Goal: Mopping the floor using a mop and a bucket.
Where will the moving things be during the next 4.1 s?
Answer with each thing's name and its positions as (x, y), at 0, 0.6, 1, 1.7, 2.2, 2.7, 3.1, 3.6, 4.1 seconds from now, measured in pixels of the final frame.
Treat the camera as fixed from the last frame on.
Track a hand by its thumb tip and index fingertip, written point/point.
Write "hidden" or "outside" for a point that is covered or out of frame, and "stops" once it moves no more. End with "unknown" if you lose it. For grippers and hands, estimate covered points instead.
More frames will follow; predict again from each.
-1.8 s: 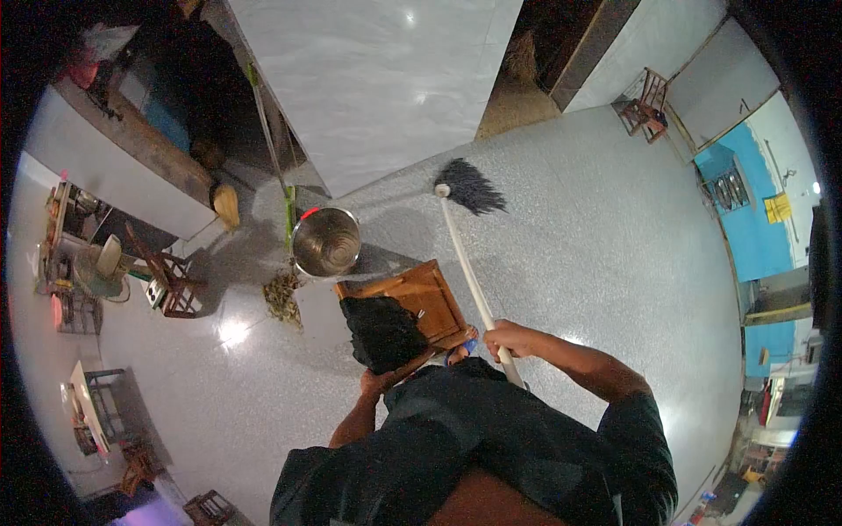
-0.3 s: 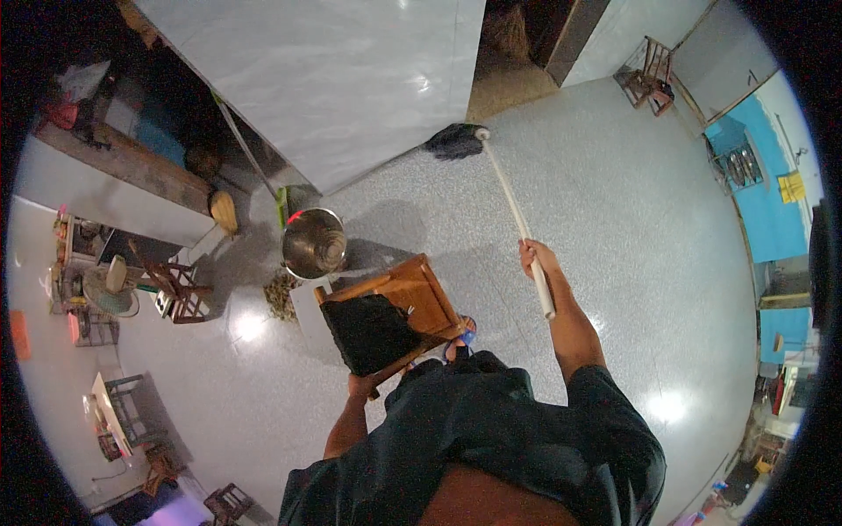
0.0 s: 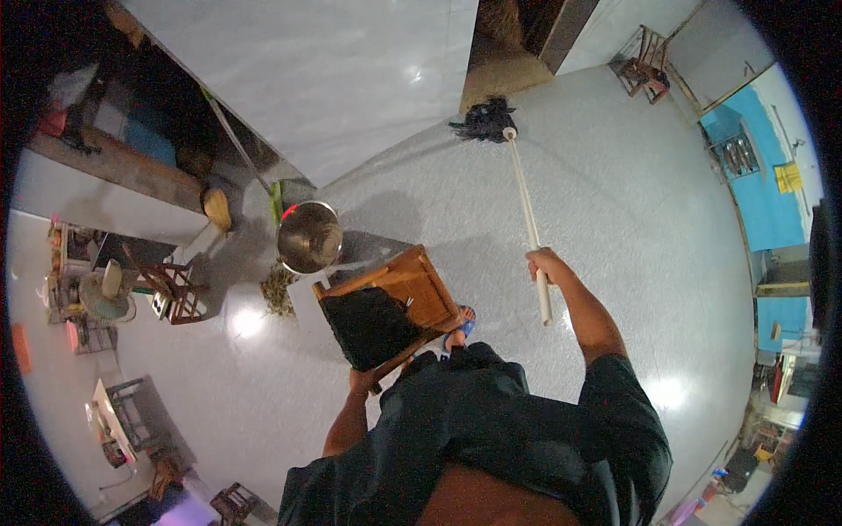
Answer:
white-handled string mop: (525, 204) (457, 296) (482, 287) (592, 266) (580, 275) (571, 244) (559, 230) (544, 186) (513, 143)
wooden chair with black cloth on backrest: (388, 313) (385, 313) (394, 310) (401, 283) (429, 217) (426, 161) (405, 171) (404, 156) (404, 156)
left hand: (376, 369)/(368, 367) (381, 369)/(369, 356) (387, 368)/(377, 358) (378, 327)/(372, 330) (398, 208)/(385, 206) (382, 148)/(374, 142) (346, 156)/(338, 158) (399, 148)/(398, 138) (423, 149)/(428, 149)
right hand: (528, 255)/(530, 262) (515, 385)/(515, 383) (528, 365)/(521, 363) (581, 315)/(578, 318) (563, 343)/(557, 342) (544, 305)/(540, 309) (522, 294)/(520, 297) (510, 218)/(500, 220) (430, 147)/(417, 150)

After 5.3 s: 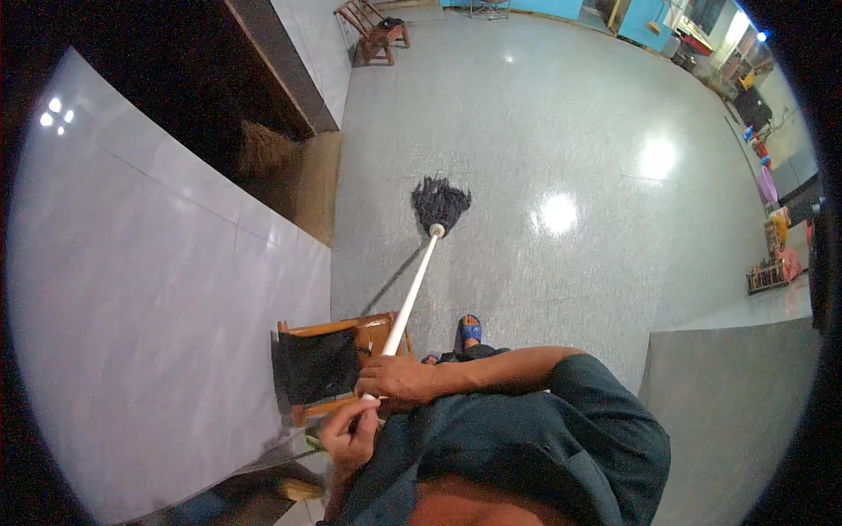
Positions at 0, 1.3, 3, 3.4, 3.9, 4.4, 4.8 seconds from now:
white-handled string mop: (414, 289) (497, 288) (403, 201) (398, 245) (349, 303) (372, 185) (360, 191)
left hand: (372, 410)/(376, 404) (480, 407)/(482, 401) (407, 264)/(404, 271) (333, 336)/(338, 342) (331, 421)/(334, 416) (364, 241)/(367, 238) (280, 292)/(285, 288)
right hand: (383, 401)/(366, 387) (426, 358)/(422, 348) (429, 289)/(428, 266) (367, 321)/(362, 298) (341, 381)/(335, 376) (364, 260)/(355, 248) (323, 297)/(312, 293)

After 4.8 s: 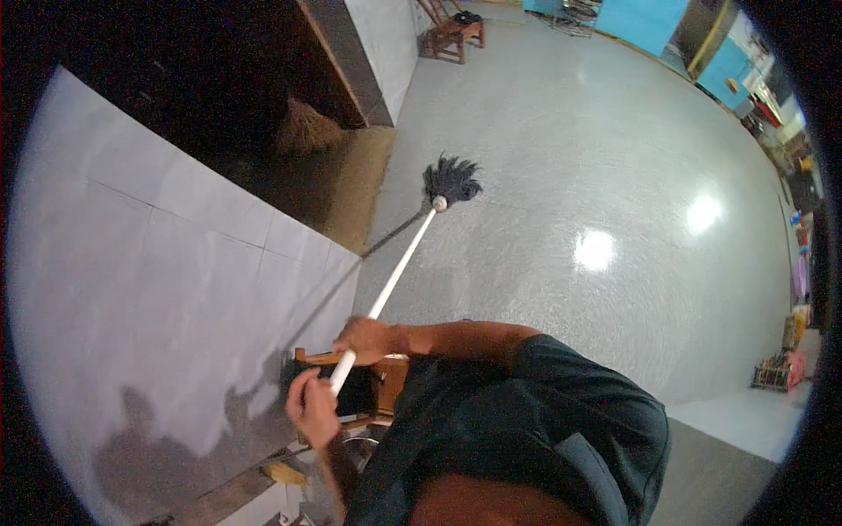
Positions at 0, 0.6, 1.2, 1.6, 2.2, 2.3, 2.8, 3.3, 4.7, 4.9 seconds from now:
white-handled string mop: (404, 263) (366, 246) (358, 225) (330, 272) (385, 200) (385, 181) (352, 214) (357, 205) (383, 195) (375, 198)
left hand: (312, 381)/(316, 374) (300, 375)/(304, 373) (287, 314)/(289, 310) (211, 375)/(218, 384) (368, 280)/(366, 277) (389, 247)/(387, 246) (275, 298)/(279, 302) (301, 296)/(307, 298) (408, 290)/(403, 288) (409, 301)/(408, 297)
right hand: (351, 360)/(340, 354) (341, 350)/(337, 346) (334, 295)/(330, 288) (295, 343)/(285, 338) (376, 249)/(369, 243) (387, 237)/(378, 227) (323, 280)/(321, 276) (338, 268)/(334, 262) (384, 246)/(387, 235) (385, 267)/(386, 255)

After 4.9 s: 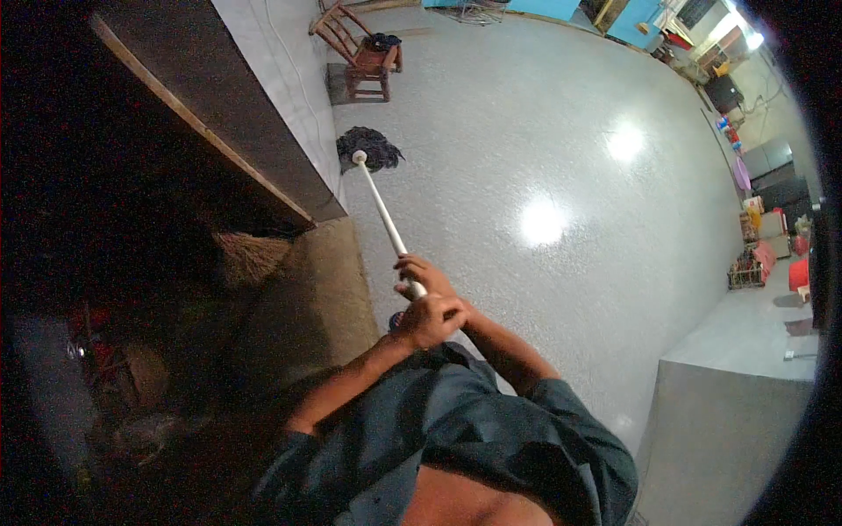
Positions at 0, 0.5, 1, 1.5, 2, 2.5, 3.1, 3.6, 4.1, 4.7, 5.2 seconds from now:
white-handled string mop: (384, 213) (501, 312) (457, 270) (416, 222) (496, 370) (477, 263) (493, 304) (469, 359) (483, 233) (474, 382) (514, 291)
left hand: (469, 315)/(464, 310) (471, 346)/(469, 339) (471, 362)/(481, 341) (428, 336)/(440, 320) (382, 328)/(383, 325) (356, 334)/(360, 329) (364, 336)/(365, 333) (366, 321)/(366, 319) (342, 319)/(344, 315) (363, 316)/(362, 312) (336, 317)/(338, 314)
right hand: (408, 287)/(405, 273) (560, 414)/(560, 412) (477, 345)/(475, 331) (446, 304)/(449, 290) (531, 467)/(526, 460) (494, 315)/(490, 311) (491, 388)/(500, 382) (468, 447)/(465, 443) (474, 277)/(482, 272) (454, 465)/(458, 461) (496, 350)/(501, 343)

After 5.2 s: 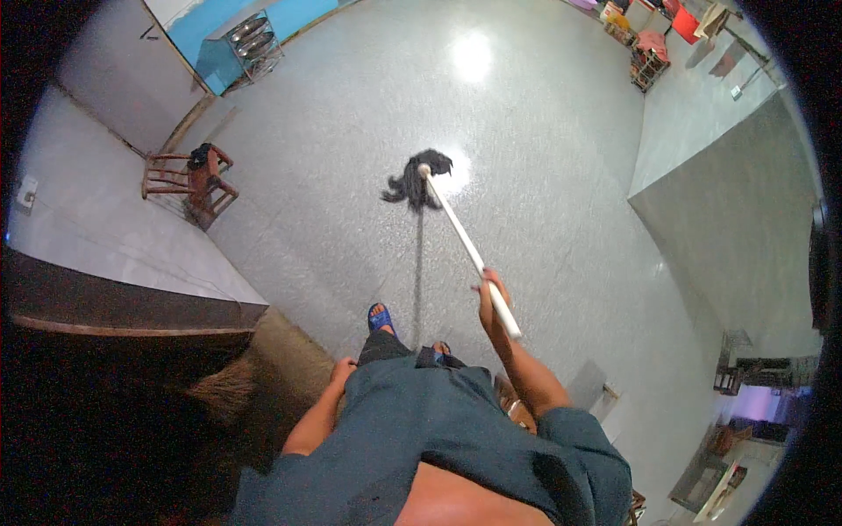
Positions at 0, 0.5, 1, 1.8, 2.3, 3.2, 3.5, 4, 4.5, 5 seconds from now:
white-handled string mop: (460, 233) (454, 215) (472, 294) (453, 176) (472, 279) (419, 180) (446, 251) (405, 186) (382, 161) (446, 264)
left hand: (356, 367)/(357, 363) (340, 349)/(341, 349) (360, 317)/(363, 316) (372, 269)/(375, 262) (417, 298)/(423, 293) (378, 293)/(381, 288) (367, 314)/(369, 310) (350, 340)/(349, 339) (352, 352)/(352, 351) (363, 311)/(364, 310)
right hand: (486, 285)/(485, 277) (477, 273)/(480, 260) (498, 381)/(501, 374) (454, 210)/(459, 207) (522, 356)/(518, 350) (444, 222)/(446, 216) (502, 320)/(499, 314) (437, 223)/(433, 219) (396, 198)/(399, 189) (523, 327)/(519, 321)

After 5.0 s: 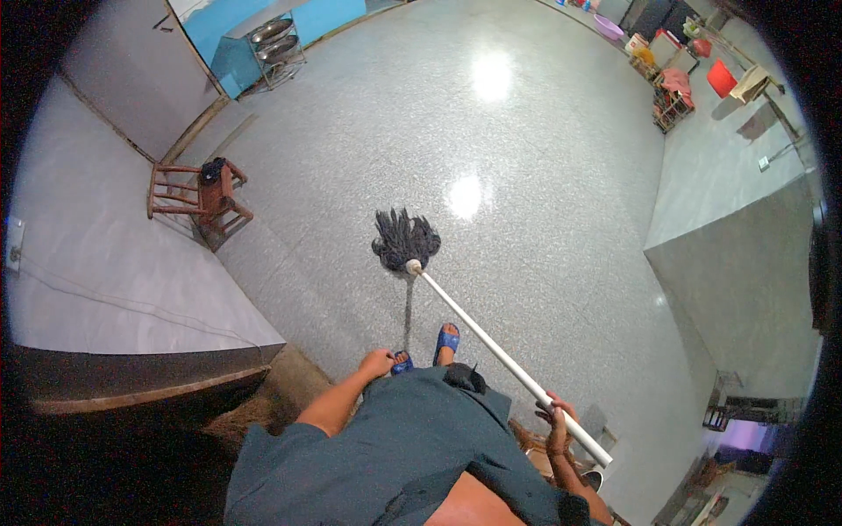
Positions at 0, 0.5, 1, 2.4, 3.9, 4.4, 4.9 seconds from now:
white-handled string mop: (487, 339) (418, 227) (421, 255) (414, 268) (391, 285) (471, 327) (339, 265)
left hand: (391, 363)/(391, 360) (373, 392)/(373, 390) (378, 390)/(377, 388) (381, 393)/(379, 391) (384, 393)/(382, 392) (395, 372)/(395, 369) (378, 399)/(377, 397)
right hand: (553, 407)/(550, 400) (451, 265)/(450, 255) (455, 311)/(457, 295) (455, 320)/(455, 305) (440, 330)/(438, 318) (575, 355)/(570, 347) (380, 275)/(377, 266)

